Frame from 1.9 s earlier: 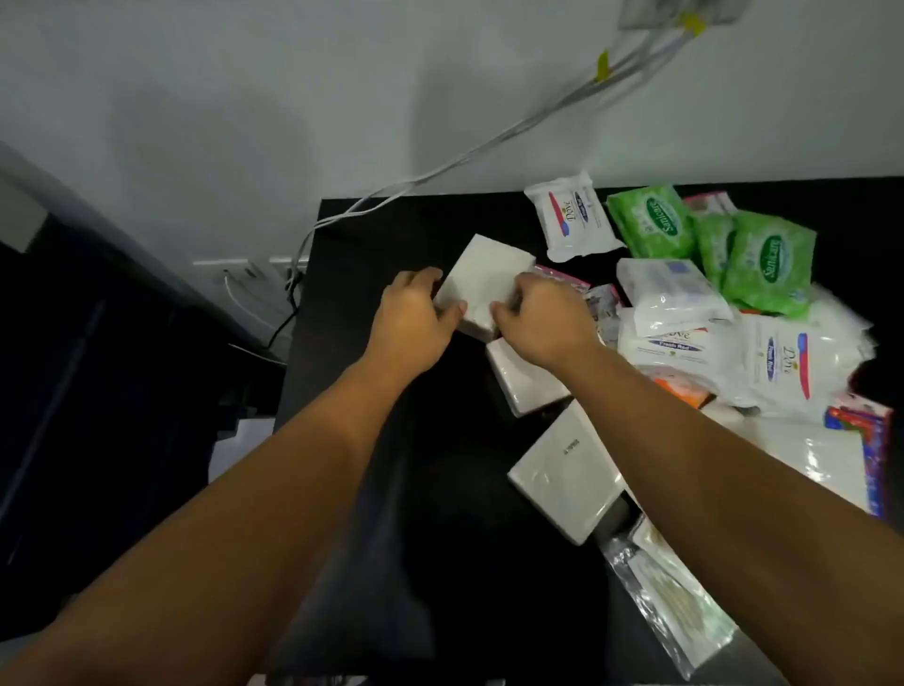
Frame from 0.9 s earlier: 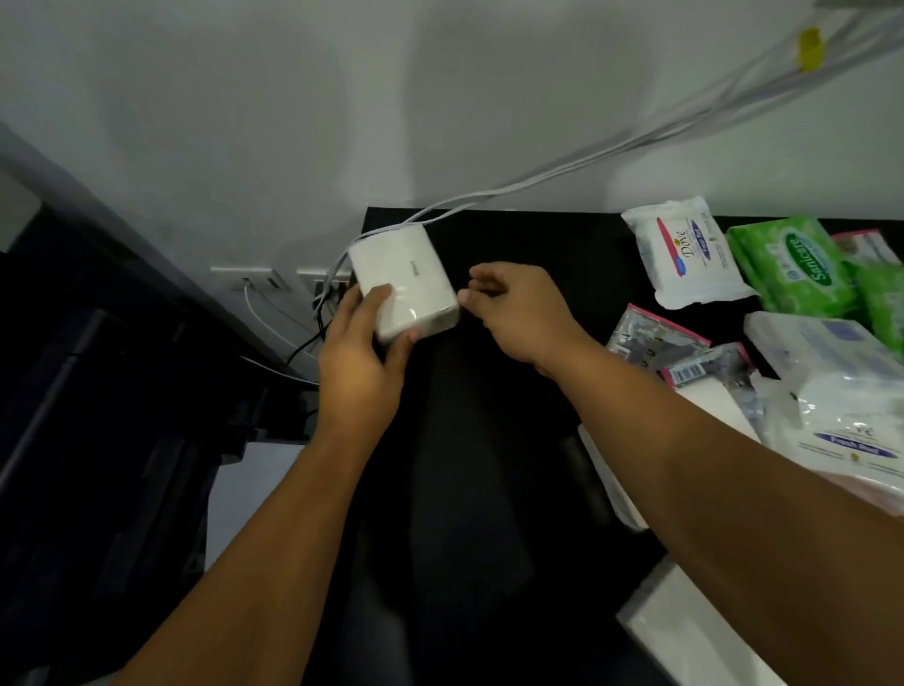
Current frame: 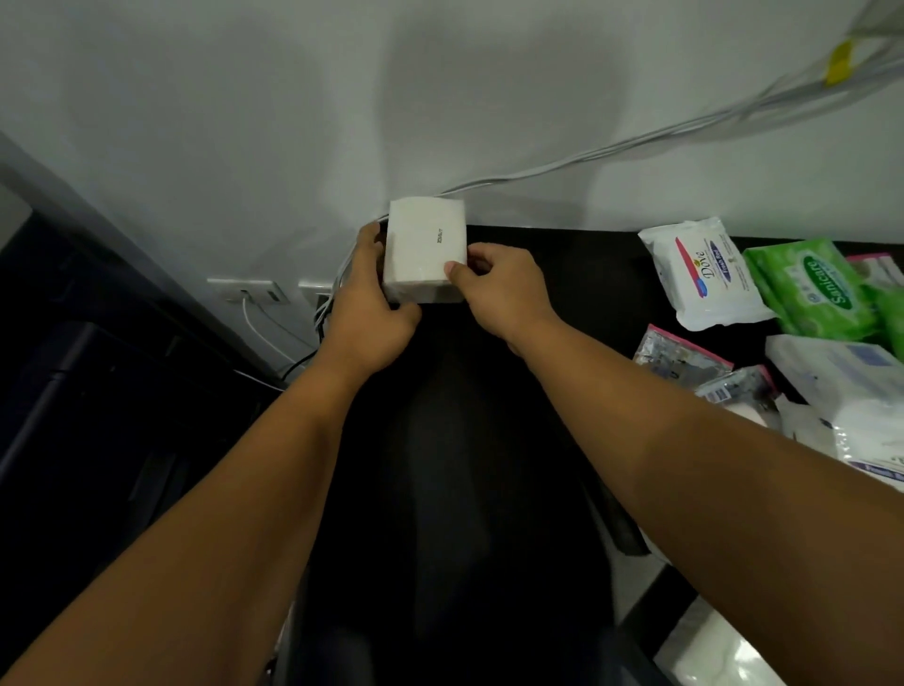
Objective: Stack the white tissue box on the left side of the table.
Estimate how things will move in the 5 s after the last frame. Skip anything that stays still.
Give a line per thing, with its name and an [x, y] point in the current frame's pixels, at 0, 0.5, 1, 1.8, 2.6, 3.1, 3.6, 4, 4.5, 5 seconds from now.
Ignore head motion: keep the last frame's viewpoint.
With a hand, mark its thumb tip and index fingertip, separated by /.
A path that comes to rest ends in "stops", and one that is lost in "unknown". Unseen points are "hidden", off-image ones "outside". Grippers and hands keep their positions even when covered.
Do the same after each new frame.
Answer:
white tissue pack: [427, 249] [433, 277] stops
white tissue pack: [691, 494] [691, 494] [718, 484] [520, 269] [428, 206] [443, 235] stops
white tissue pack: [740, 664] [740, 664] [740, 664] [740, 664] [740, 664] [740, 664] [740, 664] [757, 651] [751, 629] [606, 453]
left hand: [420, 305]/[405, 218] [528, 340]/[527, 297] [731, 560]/[699, 435] [496, 303]/[473, 278] [394, 213]/[407, 218] [389, 213]/[361, 176] [646, 462]/[626, 408] [791, 666]/[736, 574] outside/[728, 614] [586, 508]/[559, 433]
right hand: [451, 265]/[458, 251] [602, 319]/[595, 291] [726, 447]/[734, 390] [545, 292]/[528, 278] [460, 222]/[451, 225] [495, 236]/[489, 255] [783, 460]/[762, 458] outside/[850, 653] outside/[812, 654] [676, 511]/[669, 403]

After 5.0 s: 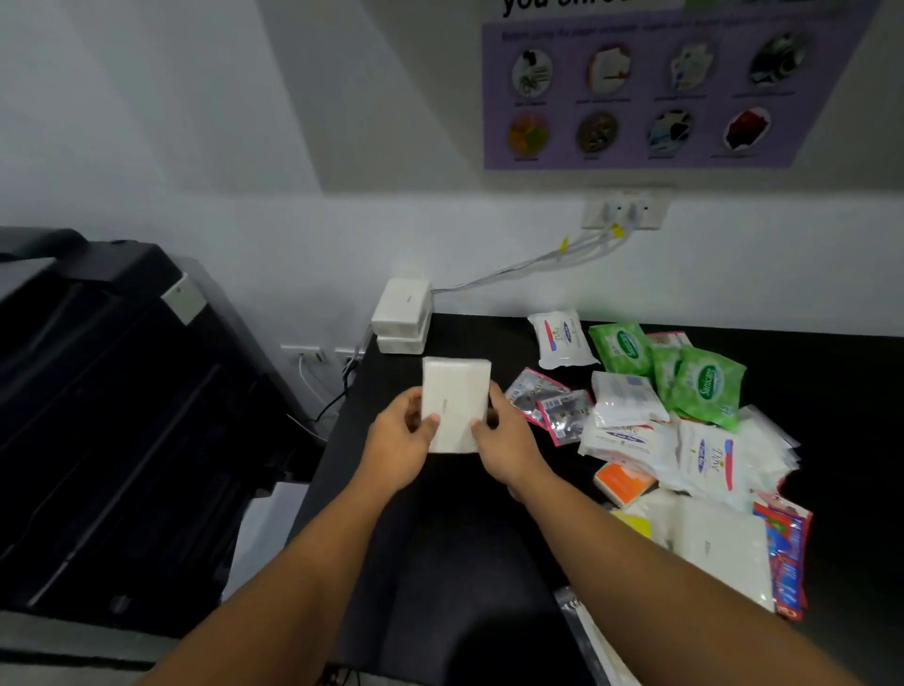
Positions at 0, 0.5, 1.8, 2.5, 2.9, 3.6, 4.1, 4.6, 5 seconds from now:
white tissue pack: [455, 405] [399, 277] [401, 295] stops
white tissue pack: [723, 552] [723, 552] [723, 552] [723, 552] [706, 556] [633, 432] [452, 311] [397, 245] [398, 260]
left hand: [434, 418]/[429, 390] [378, 286]/[376, 277] [392, 255]/[387, 242] [616, 434]/[616, 426] [712, 552]/[688, 535] [627, 439]/[611, 406] [439, 328]/[424, 305] [377, 251]/[382, 246] [378, 263]/[384, 269]
right hand: [472, 422]/[475, 378] [411, 277]/[414, 288] [442, 290]/[439, 313] [689, 445]/[682, 434] [744, 558]/[759, 537] [671, 445]/[675, 402] [470, 322]/[482, 310] [413, 246]/[414, 246] [407, 262]/[410, 273]

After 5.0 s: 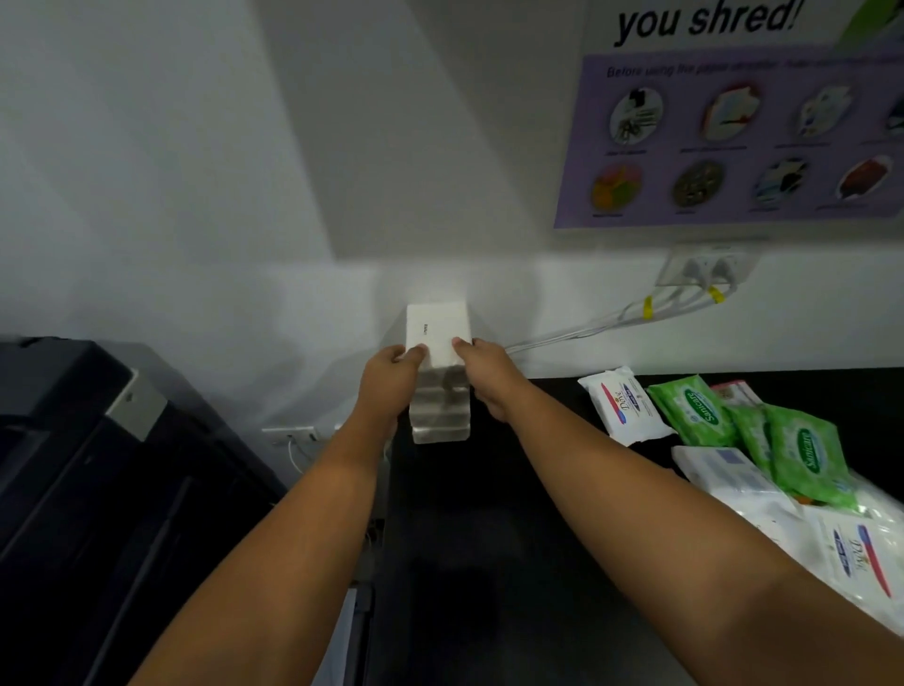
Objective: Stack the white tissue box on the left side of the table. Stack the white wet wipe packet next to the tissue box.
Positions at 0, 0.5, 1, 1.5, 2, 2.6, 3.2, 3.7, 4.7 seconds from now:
white Dove wipe packet: [624, 405] [624, 405] [624, 405] [618, 402] [612, 399] [521, 404] [511, 398] [530, 421] [530, 421]
left hand: [420, 347]/[422, 350] [422, 351]/[439, 363] [443, 355]/[420, 337] [622, 414]/[614, 402] [620, 418]/[609, 410] [514, 426]/[510, 400] [515, 433]/[493, 394] [609, 454]/[589, 419] [700, 488]/[715, 453]
right hand: [454, 341]/[450, 349] [455, 344]/[447, 356] [513, 354]/[496, 361] [649, 412]/[644, 397] [643, 410]/[637, 397] [545, 418]/[538, 400] [531, 409]/[523, 394] [628, 407]/[624, 388] [759, 469]/[747, 458]

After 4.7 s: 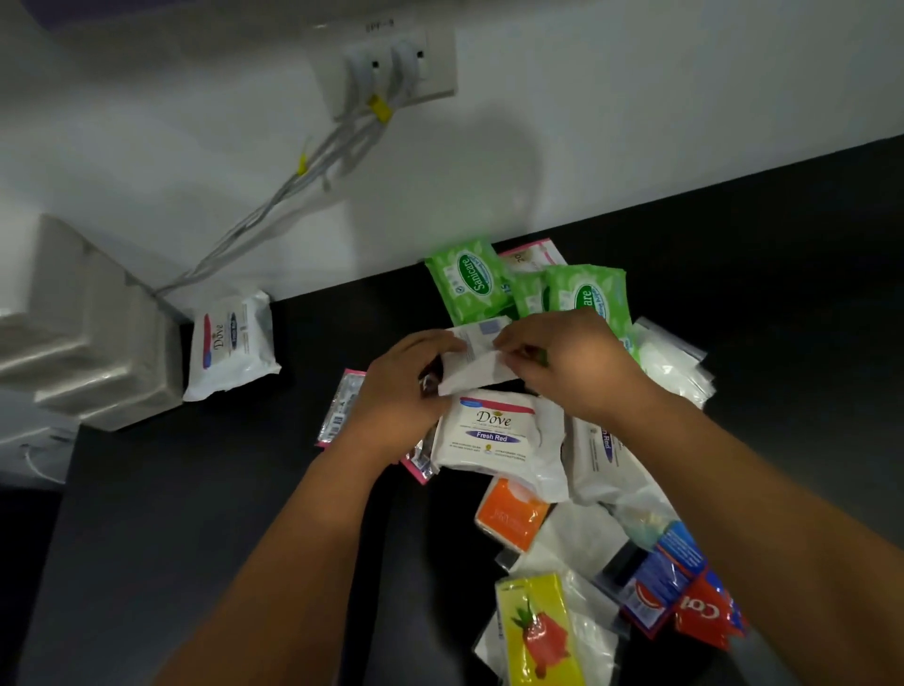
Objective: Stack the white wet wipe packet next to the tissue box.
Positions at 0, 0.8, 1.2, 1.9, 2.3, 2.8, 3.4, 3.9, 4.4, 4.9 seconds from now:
white Dove wipe packet: [476, 355] [293, 322] [218, 333] [215, 328] [214, 341] stops
white Dove wipe packet: [499, 437] [499, 437] [499, 437] [499, 437] [499, 437] [490, 436] [495, 434] [362, 373] [182, 316] [167, 327]
left hand: [453, 395]/[466, 346] [281, 357]/[255, 353] [219, 367]/[188, 345] [204, 371]/[162, 349] [239, 397]/[222, 370] [481, 437]/[450, 418] [479, 419]/[476, 420] [355, 401]/[343, 367] [180, 368]/[155, 358] [167, 369]/[145, 344]
right hand: [509, 355]/[499, 343] [314, 332]/[307, 321] [241, 339]/[245, 345] [229, 329]/[233, 329] [272, 354]/[278, 340] [504, 415]/[495, 382] [506, 432]/[498, 394] [400, 376]/[410, 360] [223, 291]/[237, 289] [209, 317]/[220, 304]

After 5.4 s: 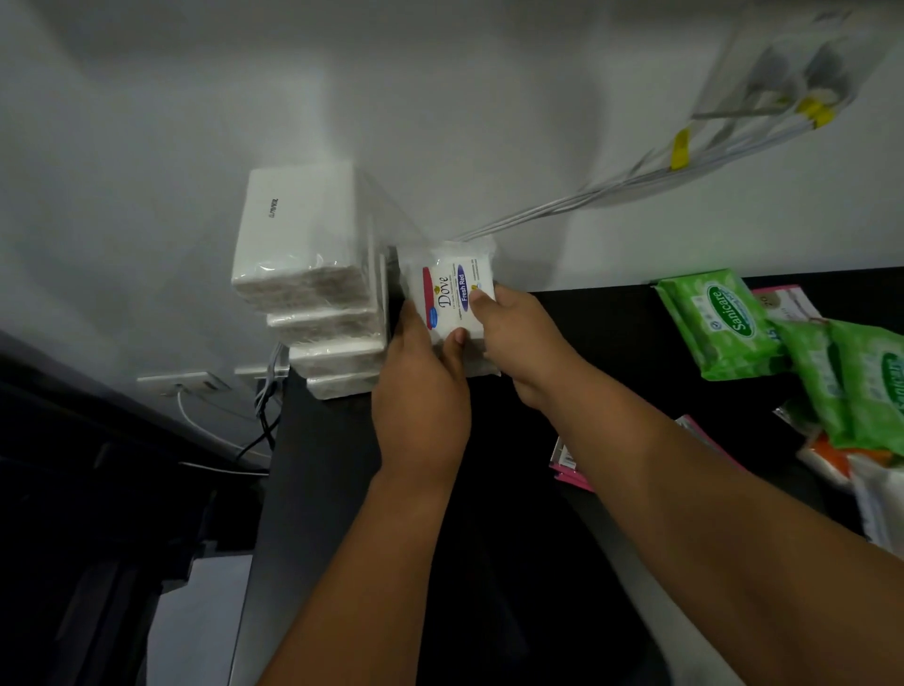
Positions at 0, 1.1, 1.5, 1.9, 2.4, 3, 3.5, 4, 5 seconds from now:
white Dove wipe packet: [449, 290] [496, 320] stops
white Dove wipe packet: [881, 502] [881, 502] [875, 522] [862, 514] [812, 448] [573, 403] [458, 256] [445, 253] [451, 260]
left hand: [454, 324]/[414, 296] [653, 428]/[654, 395] outside/[877, 499] outside/[887, 507] outside/[881, 454] [604, 484]/[581, 451] [477, 323]/[454, 285] [451, 301]/[422, 276] [507, 336]/[487, 272]
right hand: [474, 289]/[462, 287] [731, 412]/[711, 390] outside outside outside [670, 393]/[657, 371] [503, 280]/[497, 287] [475, 267]/[469, 273] [590, 330]/[591, 361]

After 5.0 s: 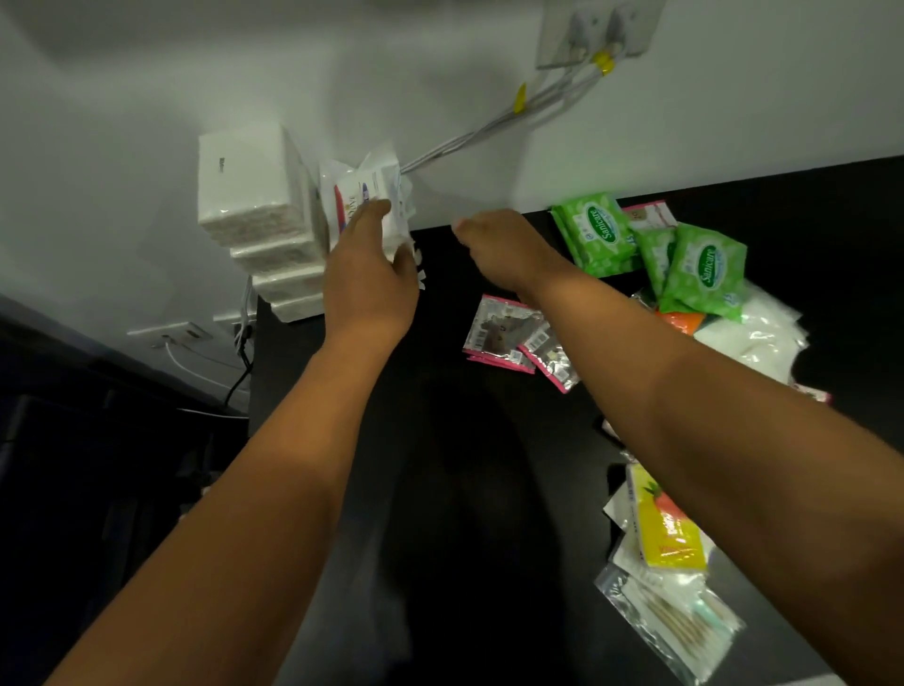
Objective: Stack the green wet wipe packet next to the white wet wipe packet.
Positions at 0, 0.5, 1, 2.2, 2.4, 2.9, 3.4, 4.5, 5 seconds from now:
green Sanicare wipe packet: [597, 231] [597, 231] [602, 225] [464, 246] [454, 247] [457, 243] [461, 249] hidden hidden
green Sanicare wipe packet: hidden hidden hidden [596, 238] [596, 238] [596, 238] [595, 236] [475, 224] [457, 240]
left hand: [401, 246]/[384, 201] [603, 311]/[598, 292] [617, 258]/[600, 242] [472, 273]/[461, 256] [458, 279]/[454, 265] [487, 268]/[465, 245] [587, 249]/[580, 255] [464, 245]/[455, 218] [456, 274]/[445, 257]
right hand: [469, 241]/[469, 262] [639, 301]/[623, 296] [669, 220]/[660, 207] [492, 265]/[489, 239] [481, 270]/[479, 245] [509, 247]/[508, 224] [621, 250]/[627, 245] [494, 245]/[496, 251] [474, 250]/[481, 266]

